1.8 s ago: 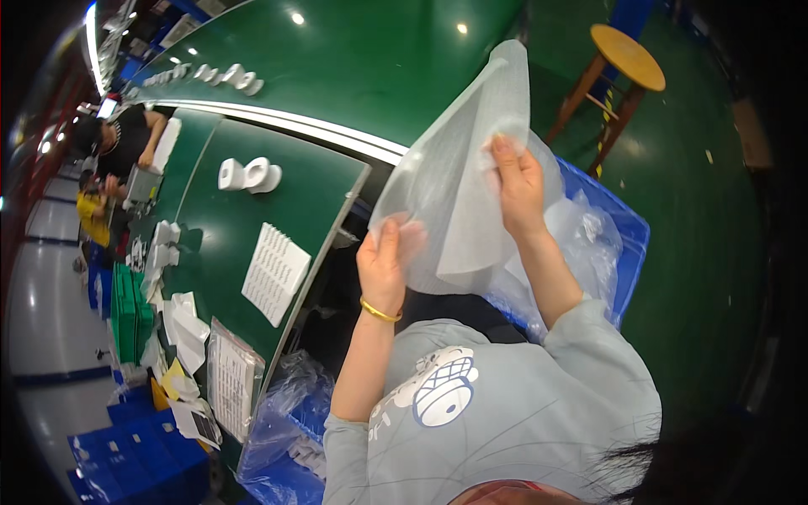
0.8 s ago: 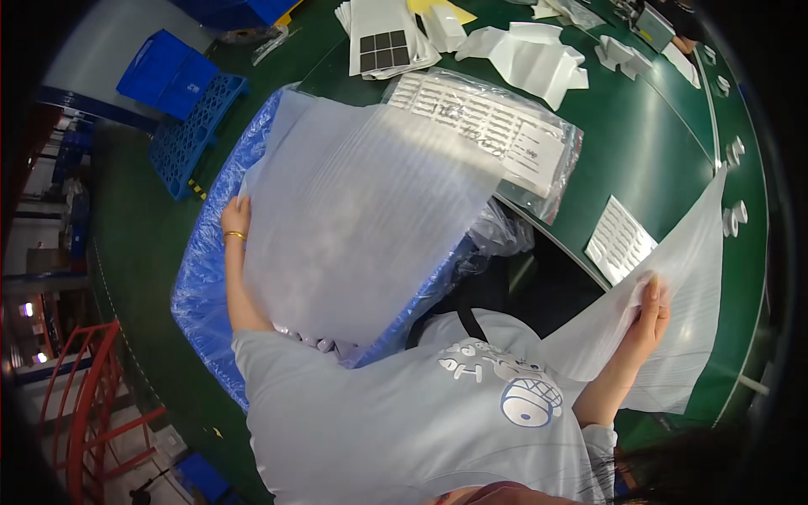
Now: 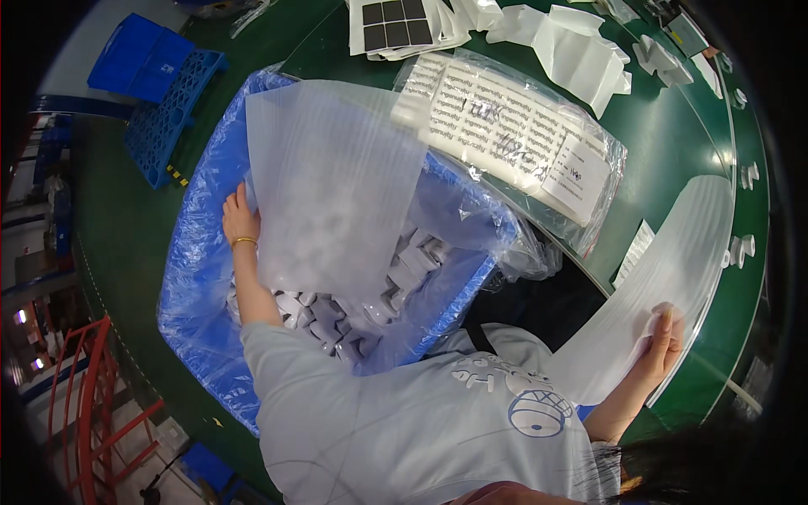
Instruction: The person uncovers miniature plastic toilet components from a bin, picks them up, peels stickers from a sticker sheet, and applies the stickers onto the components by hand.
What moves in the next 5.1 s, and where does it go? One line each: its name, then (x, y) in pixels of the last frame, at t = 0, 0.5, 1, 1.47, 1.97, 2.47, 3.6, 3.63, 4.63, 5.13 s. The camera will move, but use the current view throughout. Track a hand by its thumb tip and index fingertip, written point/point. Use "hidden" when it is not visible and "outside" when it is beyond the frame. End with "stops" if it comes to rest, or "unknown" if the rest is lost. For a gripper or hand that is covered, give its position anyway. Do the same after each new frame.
translucent white foam sheet: (332, 189) (334, 212) (358, 221) (357, 228) (356, 228) (347, 214) (346, 223) (347, 222) (357, 225) (357, 225)
translucent white foam sheet: (656, 297) (648, 291) (648, 298) (643, 297) (640, 292) (638, 286) (632, 301) (633, 301) (609, 287) (315, 288)
left hand: (252, 210)/(239, 190) (415, 255)/(378, 204) (388, 252)/(387, 225) (299, 222)/(281, 224) (292, 209)/(284, 209) (323, 168)/(290, 159) (424, 264)/(429, 248) (424, 263)/(428, 247) (492, 380)/(499, 291) (234, 299)/(235, 288)

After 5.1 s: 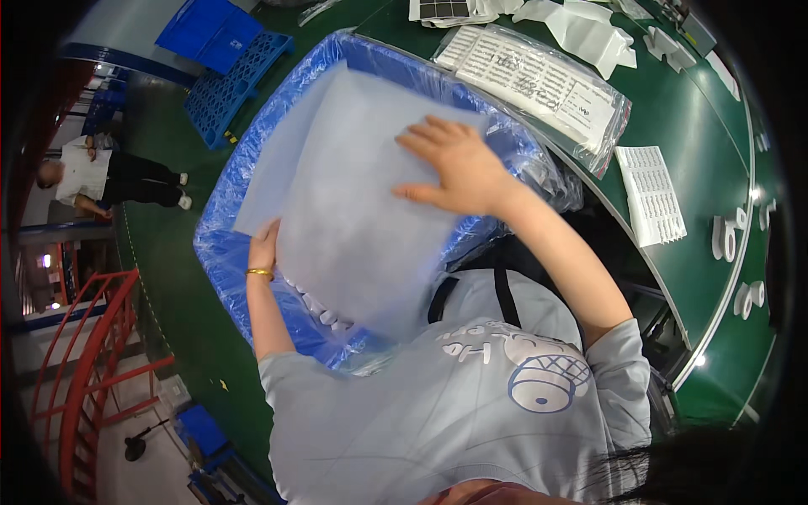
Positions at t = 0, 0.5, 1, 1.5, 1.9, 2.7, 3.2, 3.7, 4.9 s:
translucent white foam sheet: (353, 202) (291, 223) (284, 223) (289, 225) (323, 246) (337, 249) (342, 254) (339, 243) (417, 206)
left hand: (273, 224)/(276, 218) (272, 261)/(268, 263) (238, 260)/(225, 249) (294, 235)/(293, 224) (357, 296)/(364, 281) (303, 215)/(291, 212) (307, 226)/(300, 228) (304, 210)/(285, 200) (394, 240)/(393, 219)
right hand: (405, 189)/(404, 138) (392, 261)/(392, 235) (410, 252)/(404, 226) (469, 241)/(465, 215) (535, 256)/(537, 238) (588, 287)/(593, 275) (605, 305)/(609, 297) (603, 304)/(605, 293) (611, 316)/(614, 310)

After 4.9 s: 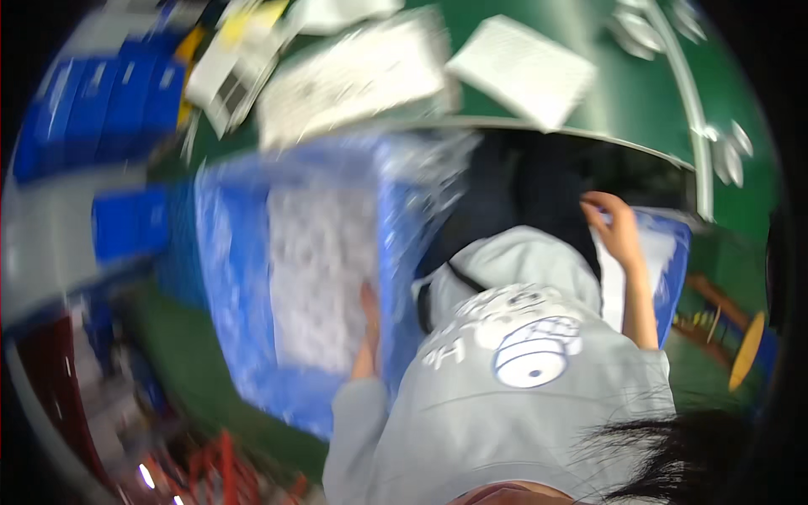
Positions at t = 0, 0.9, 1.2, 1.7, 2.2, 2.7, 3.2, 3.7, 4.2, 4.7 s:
miniature white plastic toilet: (730, 154) (677, 109) (544, 111) (528, 126) (569, 136) (565, 132) (555, 138) (551, 131) (576, 183) (574, 206)
white sheet of logo stickers: (524, 72) (524, 72) (524, 72) (524, 72) (541, 76) (562, 67) (562, 67) (553, 73) (577, 65) (577, 65)
small logo sticker: hidden hidden hidden hidden hidden hidden hidden (573, 86) (607, 151) (562, 183)
left hand: (376, 285)/(361, 271) (561, 119)/(545, 59) (517, 101)/(508, 79) (503, 110)/(513, 103) (542, 119)/(546, 106) (538, 115)/(547, 107) (525, 119)/(538, 113) (521, 109)/(533, 105) (552, 159)/(556, 135) (539, 162)/(557, 155)
right hand: (589, 207)/(589, 198) (648, 139)/(678, 125) (596, 144)/(604, 113) (577, 97)/(579, 98) (569, 86)/(572, 86) (581, 124)/(584, 126) (563, 118)/(567, 122) (574, 98)/(577, 99) (627, 156)/(620, 155) (585, 188)/(578, 188)

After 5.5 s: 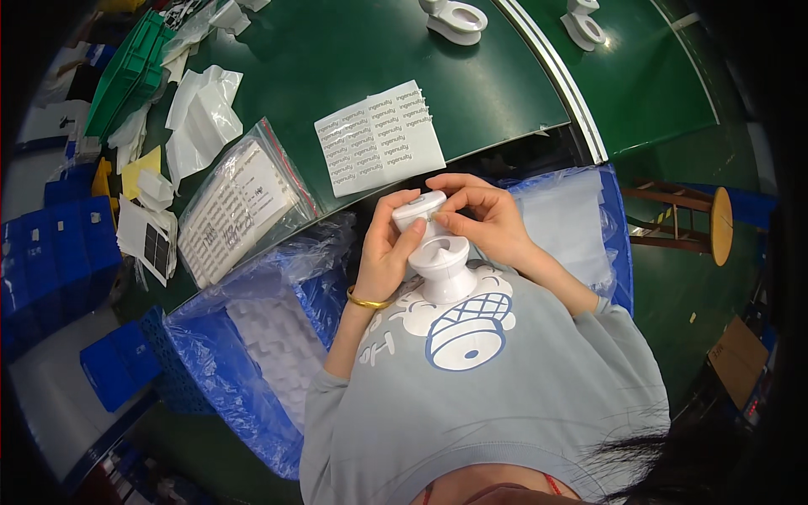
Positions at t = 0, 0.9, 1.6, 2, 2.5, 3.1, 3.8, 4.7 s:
miniature white plastic toilet: (434, 245) (416, 229) (267, 87) (268, 80) stops
miniature white plastic toilet: (583, 24) (583, 24) (609, 53) (424, 113) (387, 183) (404, 169) (435, 242) (432, 245)
small logo sticker: (427, 223) (403, 212) hidden hidden hidden hidden hidden hidden
small logo sticker: hidden hidden hidden hidden hidden (431, 108) (425, 223) (422, 223)
left hand: (416, 222)/(416, 196) (394, 220)/(385, 172) (255, 93)/(220, 83) (382, 145)/(348, 111) (364, 169)/(357, 143) (388, 159)/(376, 136) (401, 209)/(414, 193) (411, 224)/(411, 195)
right hand: (442, 219)/(440, 218) (450, 268)/(422, 175) (582, 72)/(595, 67) (433, 179)/(439, 145) (435, 128)/(440, 124) (447, 119)/(448, 118) (445, 219)/(441, 218) (440, 221)/(437, 221)

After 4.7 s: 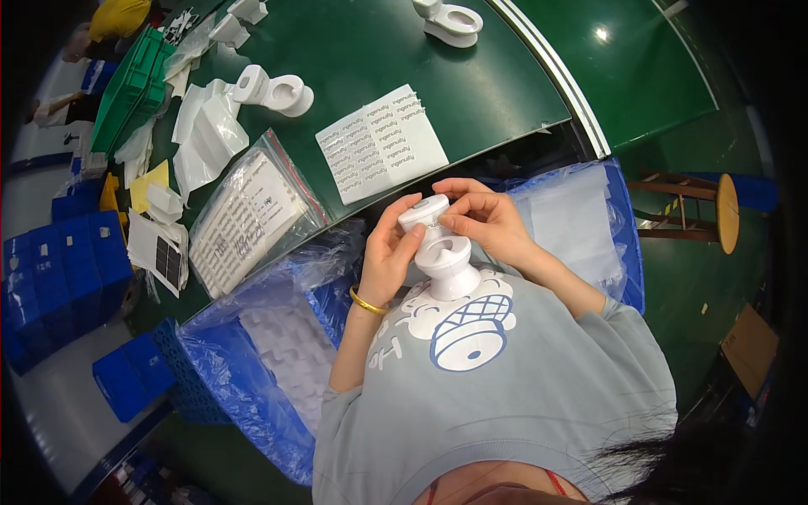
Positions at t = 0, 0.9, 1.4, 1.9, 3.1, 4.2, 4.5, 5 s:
miniature white plastic toilet: (273, 91) (273, 91) (273, 91) (262, 76) (317, 424) (321, 424) hidden hidden
miniature white plastic toilet: (439, 246) (425, 238) (282, 166) (284, 87) (331, 422) (331, 434) hidden hidden
miniature white plastic toilet: outside outside outside outside outside outside outside (568, 3)
small logo sticker: (432, 226) (417, 213) hidden hidden hidden hidden hidden hidden
left hand: (421, 227)/(419, 199) (427, 222)/(413, 191) (286, 142)/(285, 126) (276, 74)/(284, 74) (325, 414)/(318, 422) (321, 410)/(329, 409) (295, 414)/(301, 414) (222, 288)/(201, 275)
right hand: (449, 223)/(446, 223) (446, 279)/(434, 193) (435, 178)/(423, 137) (462, 166)/(461, 142) (471, 223)/(471, 211) (461, 242)/(456, 230) (469, 211)/(467, 200) (541, 20)/(564, 13)

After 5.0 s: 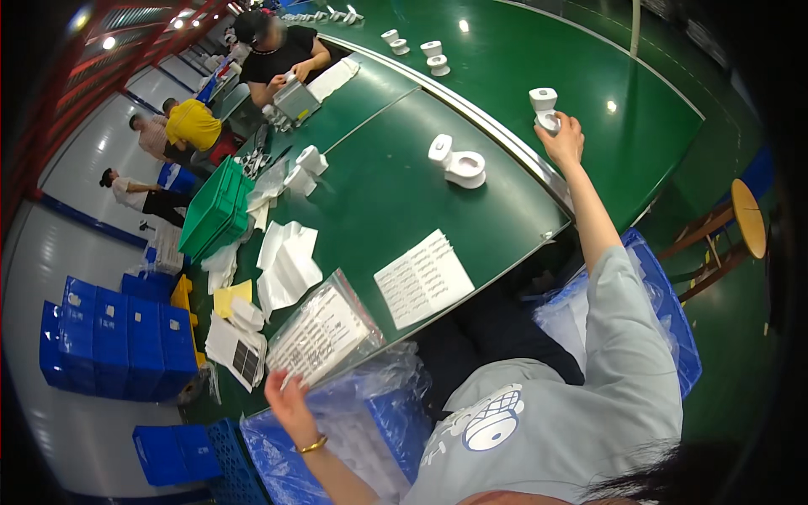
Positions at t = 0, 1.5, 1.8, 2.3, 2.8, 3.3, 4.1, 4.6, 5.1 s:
miniature white plastic toilet: (545, 110) (465, 306) (462, 318) (485, 355) (485, 358) (478, 357) (366, 287) stops
white sheet of logo stickers: (423, 279) (415, 276) (425, 277) (425, 277) (425, 277) (425, 277) (425, 277) (427, 281) (444, 279)
small logo sticker: hidden (445, 250) (471, 260) (473, 340) (473, 342) (469, 338) hidden hidden hidden
small logo sticker: hidden hidden hidden hidden hidden hidden hidden (445, 246) (496, 205)
left hand: (294, 386)/(277, 373) (452, 293)/(444, 276) (450, 303)/(440, 282) (452, 331)/(467, 324) (454, 334)/(466, 325) (469, 340)/(460, 321) (362, 285)/(349, 256) (458, 276)/(439, 256) (454, 173)/(429, 155)
right hand: (537, 132)/(552, 116) (457, 255)/(457, 253) (486, 257)/(481, 260) (489, 334)/(485, 333) (488, 337)/(486, 337) (495, 374)/(477, 318) (460, 236)/(467, 232) (456, 247)/(458, 244) (511, 207)/(506, 204)

